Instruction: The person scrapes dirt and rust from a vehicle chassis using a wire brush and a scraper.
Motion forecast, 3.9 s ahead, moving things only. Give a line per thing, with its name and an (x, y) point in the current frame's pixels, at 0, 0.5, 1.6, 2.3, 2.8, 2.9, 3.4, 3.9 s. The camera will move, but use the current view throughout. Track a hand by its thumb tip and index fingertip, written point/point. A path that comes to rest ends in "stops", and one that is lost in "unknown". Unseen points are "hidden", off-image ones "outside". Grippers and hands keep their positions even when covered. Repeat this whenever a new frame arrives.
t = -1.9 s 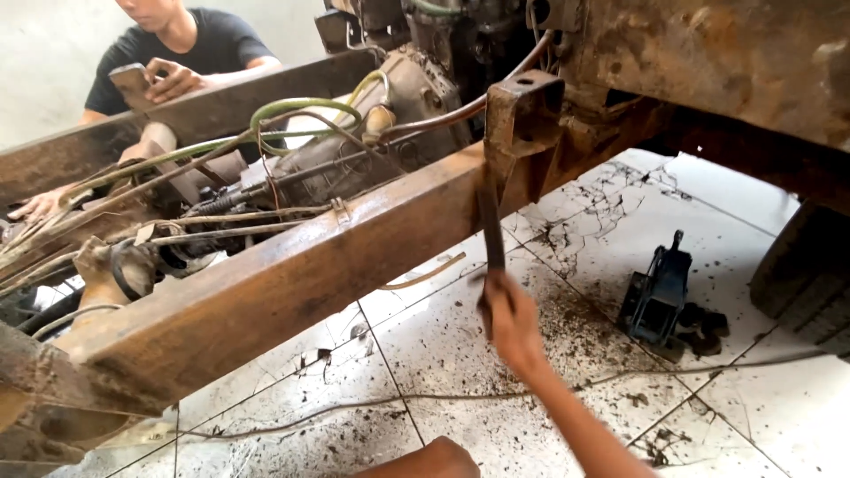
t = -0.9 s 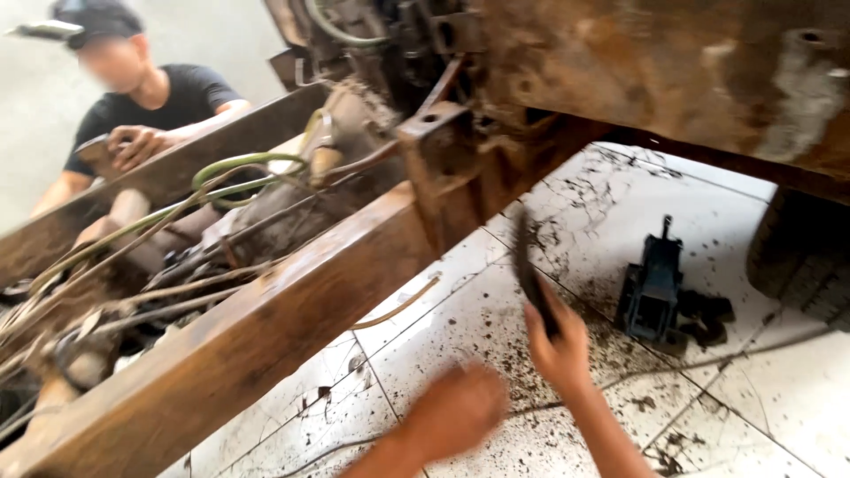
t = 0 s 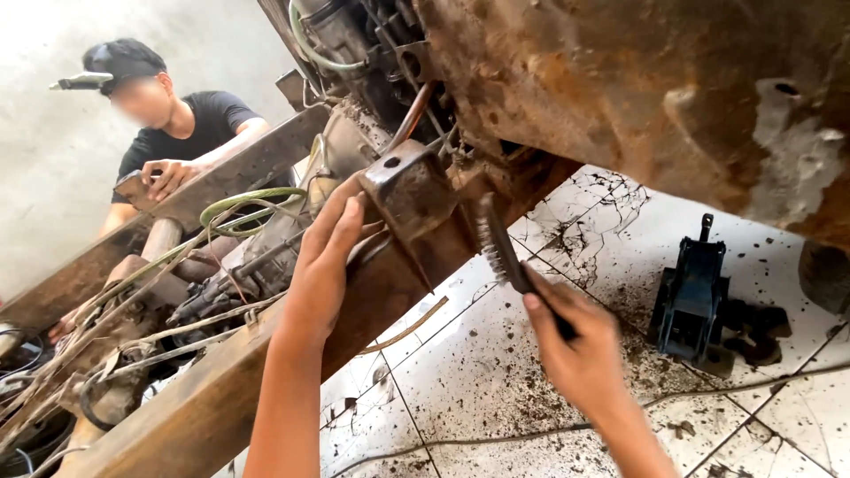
black wire brush: (515, 270) (392, 251) (403, 276) (404, 290) (352, 282) (361, 287) (324, 317) (355, 303)
left hand: (355, 203)/(361, 173) (347, 191)/(371, 163) (334, 167)/(360, 160) (342, 203)/(352, 190) (370, 225)/(368, 203) (373, 226)/(370, 203) stops
right hand: (525, 301)/(516, 271) (488, 238)/(501, 260) (457, 277)/(463, 280) (472, 272)/(473, 265) (525, 197)/(547, 225) (554, 204)/(576, 246) (487, 255)/(463, 258) (494, 237)/(476, 245)

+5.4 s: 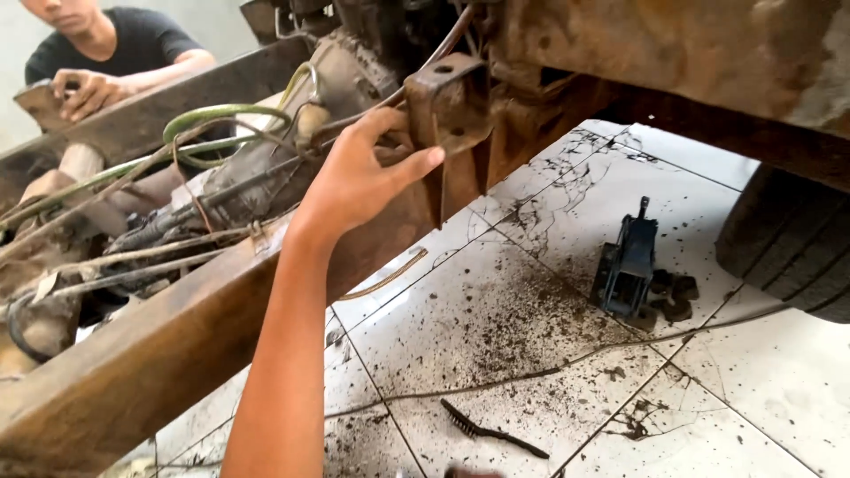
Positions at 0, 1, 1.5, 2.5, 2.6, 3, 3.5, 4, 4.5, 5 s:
left hand: (449, 155)/(412, 117) (441, 154)/(403, 111) (449, 166)/(419, 128) (449, 170)/(411, 119) (448, 170)/(408, 118) (452, 178)/(406, 118) (451, 179)/(406, 124) (450, 179)/(403, 118) (454, 174)/(403, 114) (447, 169)/(400, 112)
right hand: (456, 414)/(452, 396) (525, 138)/(531, 143) (505, 135)/(515, 120) (508, 142)/(518, 130) (500, 144)/(509, 126) (490, 142)/(510, 147) (491, 142)/(502, 124) (505, 154)/(511, 140) (502, 140)/(504, 109) (510, 153)/(505, 115)

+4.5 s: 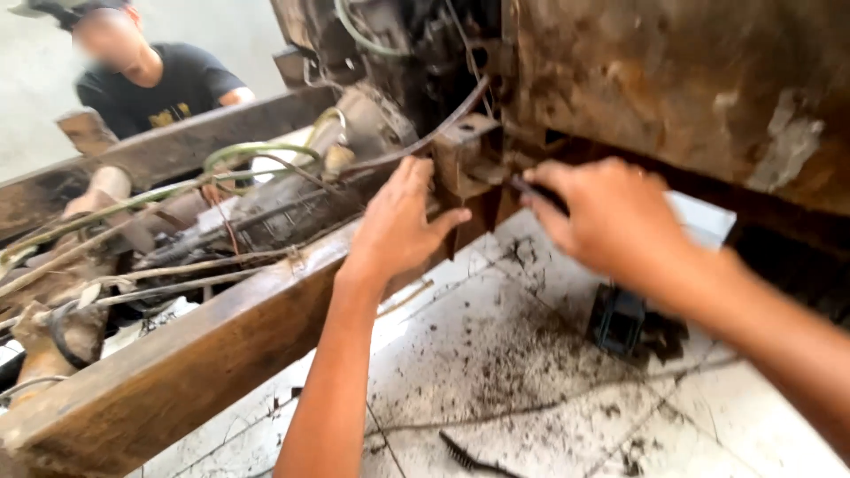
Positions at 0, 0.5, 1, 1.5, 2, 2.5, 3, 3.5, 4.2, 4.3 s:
metal scraper with dark handle: (527, 187) (512, 184) (503, 200) (504, 178) (487, 176) (493, 184) (480, 187) (480, 190) (531, 154) (524, 142)
right hand: (513, 189)/(514, 161) (520, 200)/(515, 167) (510, 213)/(512, 194) (499, 212)/(499, 197) (511, 202)/(502, 184) (508, 213)/(501, 172) (498, 226)/(485, 180) (512, 235)/(485, 189) (535, 183)/(526, 163) (540, 151)/(544, 124)

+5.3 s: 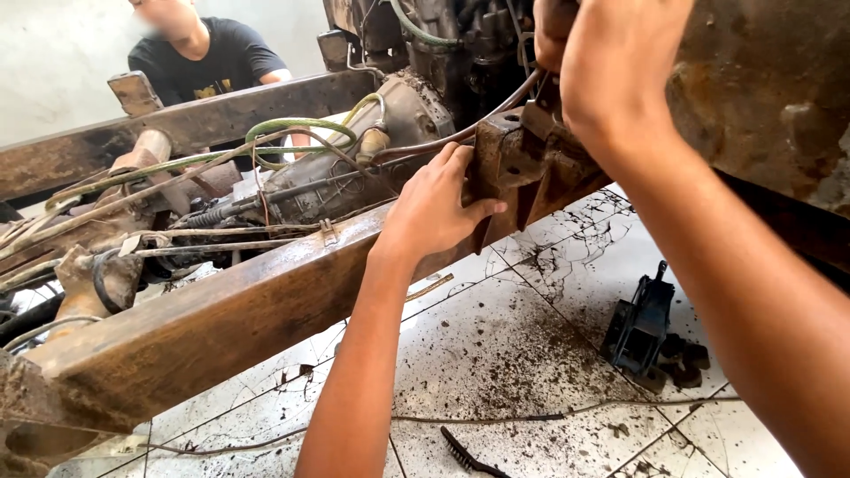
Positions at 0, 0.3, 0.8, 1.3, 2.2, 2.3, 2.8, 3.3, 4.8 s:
metal scraper with dark handle: (547, 96) (565, 87) hidden hidden (557, 138) (562, 137) (583, 130) (603, 123) (587, 150)
right hand: outside/(598, 58) outside/(560, 58) outside/(527, 61) outside/(588, 58) (604, 57)/(594, 118) (624, 64)/(599, 109) (651, 49)/(634, 122) (711, 49)/(644, 99) (690, 92)/(629, 108)

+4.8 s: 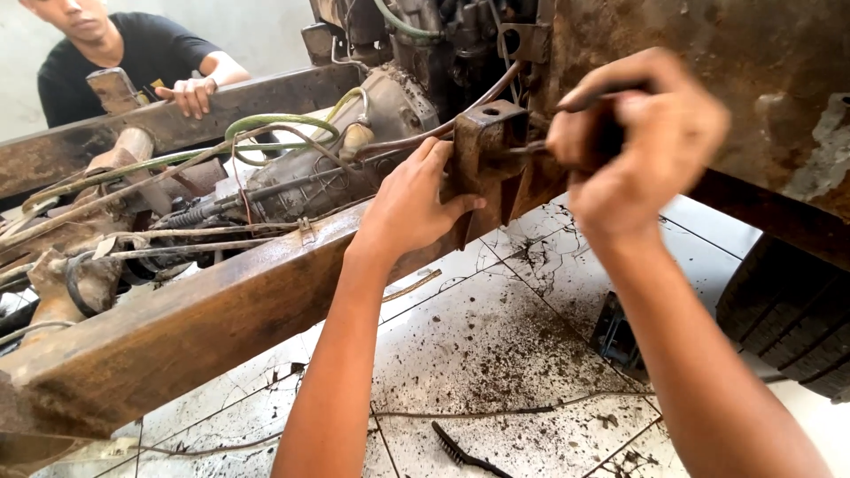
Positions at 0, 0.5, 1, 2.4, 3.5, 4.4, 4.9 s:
metal scraper with dark handle: (546, 147) (555, 138) (573, 140) (613, 136) (595, 150) (573, 156) (563, 156)
left hand: (483, 208)/(453, 155) (485, 209)/(456, 152) (485, 207)/(455, 152) (491, 206)/(462, 143) (484, 210)/(447, 139) stops
right hand: (638, 88)/(584, 105) (666, 95)/(599, 114) (689, 96)/(614, 111) (710, 122)/(633, 119) (669, 134)/(641, 112) (637, 149)/(597, 140) (640, 149)/(603, 136)

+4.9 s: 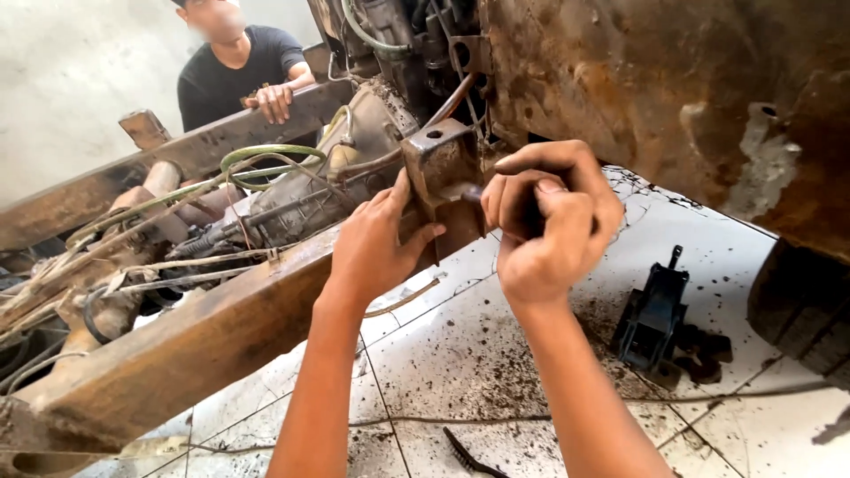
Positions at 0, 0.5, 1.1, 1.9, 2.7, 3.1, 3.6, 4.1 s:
metal scraper with dark handle: (478, 194) (471, 208) (460, 195) (463, 197) (476, 199) (449, 223) (470, 220) (465, 227)
right hand: (553, 184)/(515, 172) (530, 215)/(493, 204) (520, 180)/(482, 188) (513, 196)/(491, 187) (548, 216)/(529, 198) (491, 246)/(476, 237) (504, 222)/(487, 213) (475, 249)/(472, 235)

